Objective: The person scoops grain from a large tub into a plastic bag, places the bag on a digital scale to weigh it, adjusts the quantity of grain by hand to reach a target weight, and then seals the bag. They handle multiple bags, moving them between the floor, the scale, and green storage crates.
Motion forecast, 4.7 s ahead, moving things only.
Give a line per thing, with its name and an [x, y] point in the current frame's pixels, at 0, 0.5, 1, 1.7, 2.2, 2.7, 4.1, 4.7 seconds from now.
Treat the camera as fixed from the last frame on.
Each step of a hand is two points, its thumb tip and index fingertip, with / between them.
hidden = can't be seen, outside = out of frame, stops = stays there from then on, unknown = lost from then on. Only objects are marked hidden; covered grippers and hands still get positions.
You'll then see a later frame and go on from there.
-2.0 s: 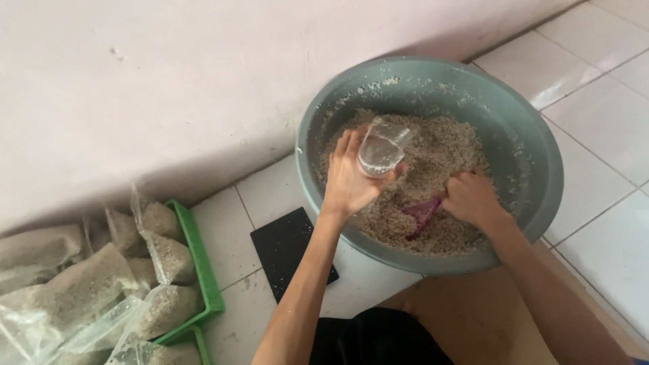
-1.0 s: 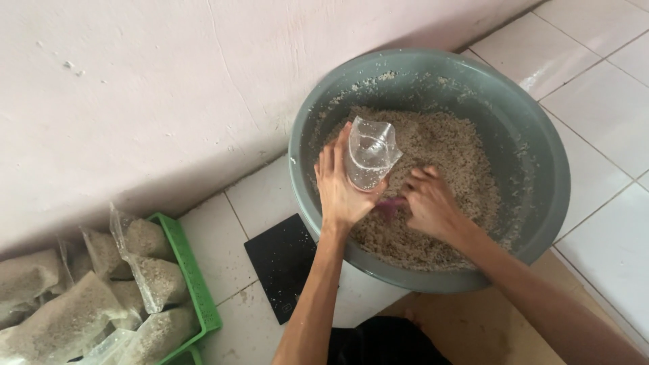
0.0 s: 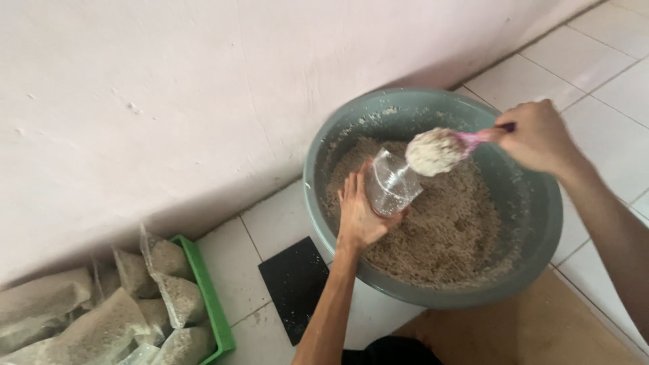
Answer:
pink plastic scoop: [458, 144] [416, 151] [474, 252] [433, 230] [445, 150] [438, 149] [436, 216] [416, 165]
left hand: [408, 211]/[367, 161] [404, 211]/[369, 162] [398, 205]/[366, 160] [396, 203]/[368, 157] [402, 209]/[367, 162] [396, 210]/[366, 163] [398, 208]/[371, 162] [404, 211]/[369, 164]
right hand: [483, 132]/[491, 145] [439, 145]/[449, 137] [487, 252]/[507, 250] [455, 231]/[462, 238] [483, 146]/[477, 146] [463, 165]/[489, 149] [459, 217]/[468, 229] [424, 173]/[450, 165]

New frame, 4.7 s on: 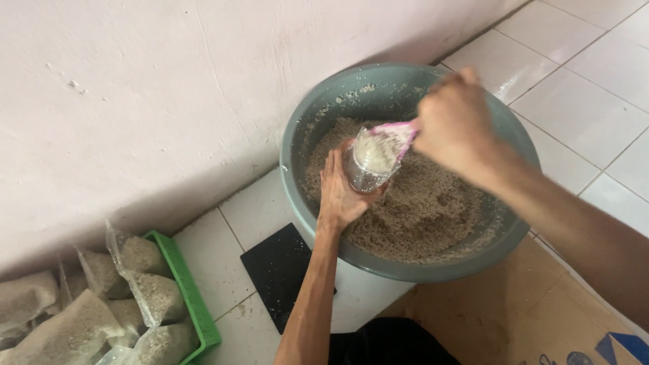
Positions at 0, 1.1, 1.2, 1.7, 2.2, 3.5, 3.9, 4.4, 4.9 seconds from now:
pink plastic scoop: [396, 138] [436, 213] [431, 217] [441, 177] [417, 120] [425, 148] [434, 155] [432, 174] [441, 193]
right hand: [405, 146]/[432, 136] [444, 208]/[452, 207] [440, 208]/[447, 210] [456, 170]/[457, 170] [424, 109]/[451, 116] [455, 146]/[460, 139] [458, 147]/[481, 152] [457, 175]/[460, 161] [464, 193]/[461, 187]

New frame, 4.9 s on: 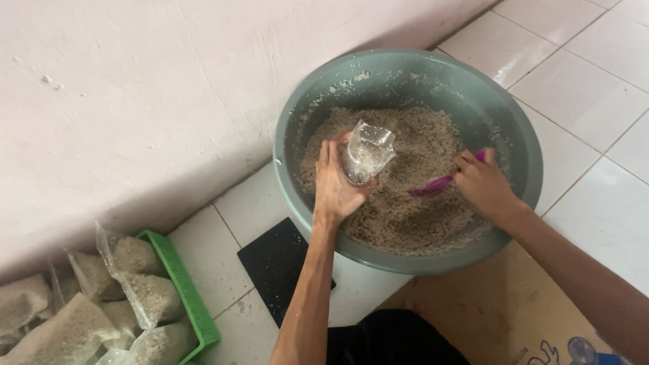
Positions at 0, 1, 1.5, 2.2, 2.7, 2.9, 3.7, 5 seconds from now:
pink plastic scoop: [439, 185] [416, 223] [447, 158] [390, 124] [469, 199] [434, 224] [446, 122] [401, 220]
right hand: [463, 183]/[460, 178] [418, 216]/[450, 217] [486, 147]/[485, 157] [425, 134]/[449, 125] [484, 190]/[490, 208] [441, 218]/[465, 219] [493, 110]/[511, 134] [424, 215]/[431, 213]

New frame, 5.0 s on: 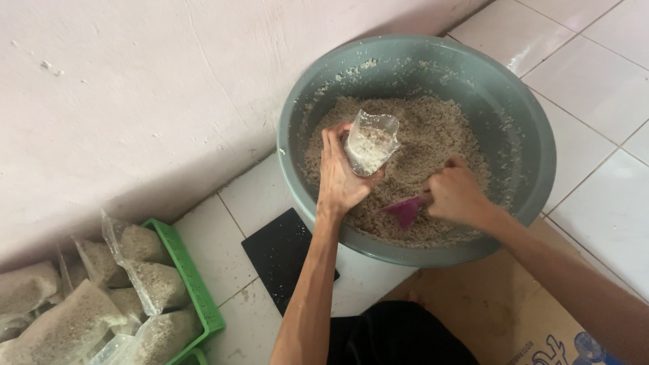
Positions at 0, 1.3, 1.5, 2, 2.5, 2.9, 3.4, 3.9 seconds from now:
clear plastic bag: [370, 144] [370, 150] [370, 148] [370, 143] [352, 144] [362, 137] [365, 119] [369, 125]
pink plastic scoop: [409, 210] [389, 124] [406, 107] [426, 180] [419, 186] [417, 186] [418, 186] hidden
left hand: [383, 172]/[351, 126] [381, 173]/[346, 128] [382, 172]/[345, 128] [384, 173]/[351, 126] [374, 161]/[334, 126] [385, 162]/[347, 126] [384, 131]/[344, 99] [382, 143]/[356, 117]
right hand: [432, 206]/[439, 203] [420, 117]/[435, 117] [442, 100]/[464, 106] [440, 183]/[448, 175] [419, 177]/[432, 168] [420, 174]/[432, 171] [414, 170]/[435, 174] [414, 176]/[412, 142]

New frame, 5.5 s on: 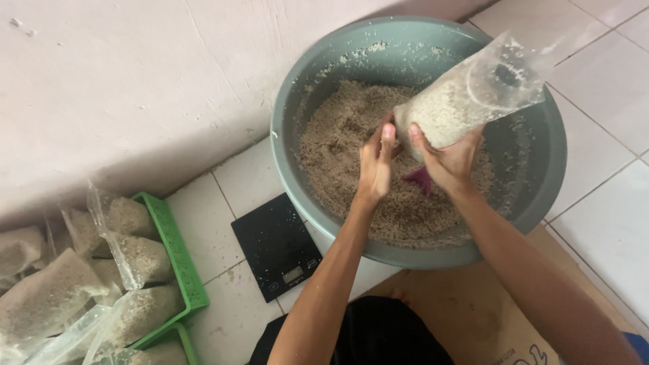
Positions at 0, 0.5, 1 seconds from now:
clear plastic bag: [464, 98] [478, 97] [464, 94]
left hand: [390, 121]/[394, 114] [400, 128]/[405, 130] [403, 133]/[392, 130]
right hand: [410, 127]/[472, 99] [422, 121]/[475, 99] [420, 129]/[466, 100]

